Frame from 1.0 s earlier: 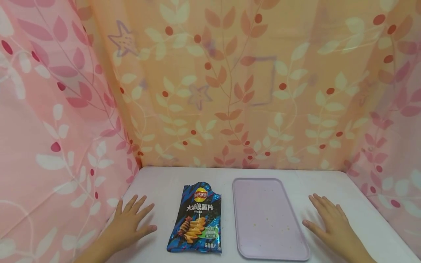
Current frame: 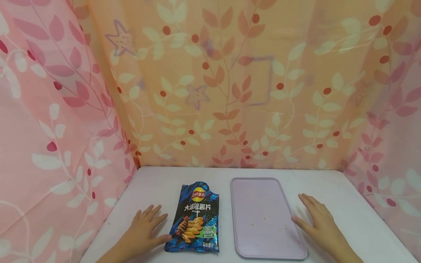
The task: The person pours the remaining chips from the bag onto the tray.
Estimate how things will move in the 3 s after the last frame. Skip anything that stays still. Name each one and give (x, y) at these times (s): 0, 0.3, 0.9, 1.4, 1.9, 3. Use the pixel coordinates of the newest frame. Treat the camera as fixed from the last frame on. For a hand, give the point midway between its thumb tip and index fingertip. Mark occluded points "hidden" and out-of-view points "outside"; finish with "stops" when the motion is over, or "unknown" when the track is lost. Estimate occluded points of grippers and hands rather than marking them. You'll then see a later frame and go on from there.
left hand: (167, 228) (171, 230) (177, 232) (179, 233) (179, 234) (179, 238)
right hand: (296, 207) (295, 208) (291, 212) (291, 219) stops

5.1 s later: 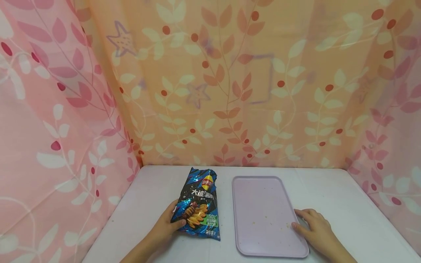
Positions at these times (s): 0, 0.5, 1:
blue chip bag: (199, 204) (199, 201) (201, 190)
left hand: (184, 211) (185, 209) (186, 202)

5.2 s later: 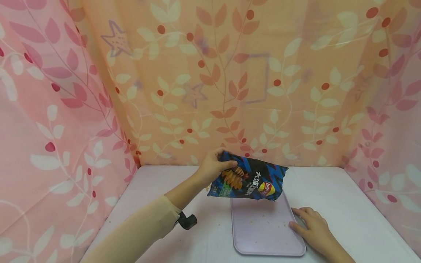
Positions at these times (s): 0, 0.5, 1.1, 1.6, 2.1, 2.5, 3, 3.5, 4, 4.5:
blue chip bag: (249, 178) (250, 180) (243, 179) (249, 176) (250, 178) (249, 177) (254, 191) (255, 193) (253, 183) (253, 182)
left hand: (236, 160) (240, 160) (237, 159) (243, 155) (245, 156) (246, 157) (253, 169) (253, 174) (251, 160) (249, 154)

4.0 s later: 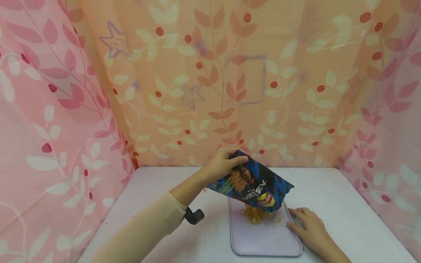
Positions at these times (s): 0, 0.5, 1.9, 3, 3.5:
blue chip bag: (250, 183) (250, 182) (249, 177) (245, 186) (242, 195)
left hand: (249, 160) (246, 154) (242, 149) (223, 149) (219, 159)

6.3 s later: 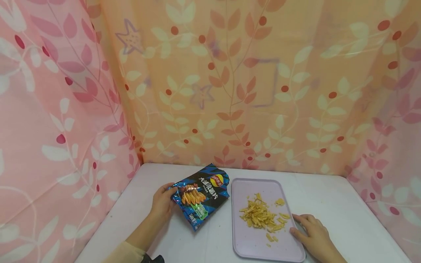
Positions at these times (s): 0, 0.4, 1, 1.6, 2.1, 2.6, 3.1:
blue chip bag: (201, 195) (203, 200) (204, 204) stops
left hand: (174, 186) (179, 195) (181, 207) (181, 212) (176, 215) (173, 219) (171, 221)
right hand: (291, 224) (291, 223) (291, 223) (291, 224) (291, 223) (293, 226) (296, 231)

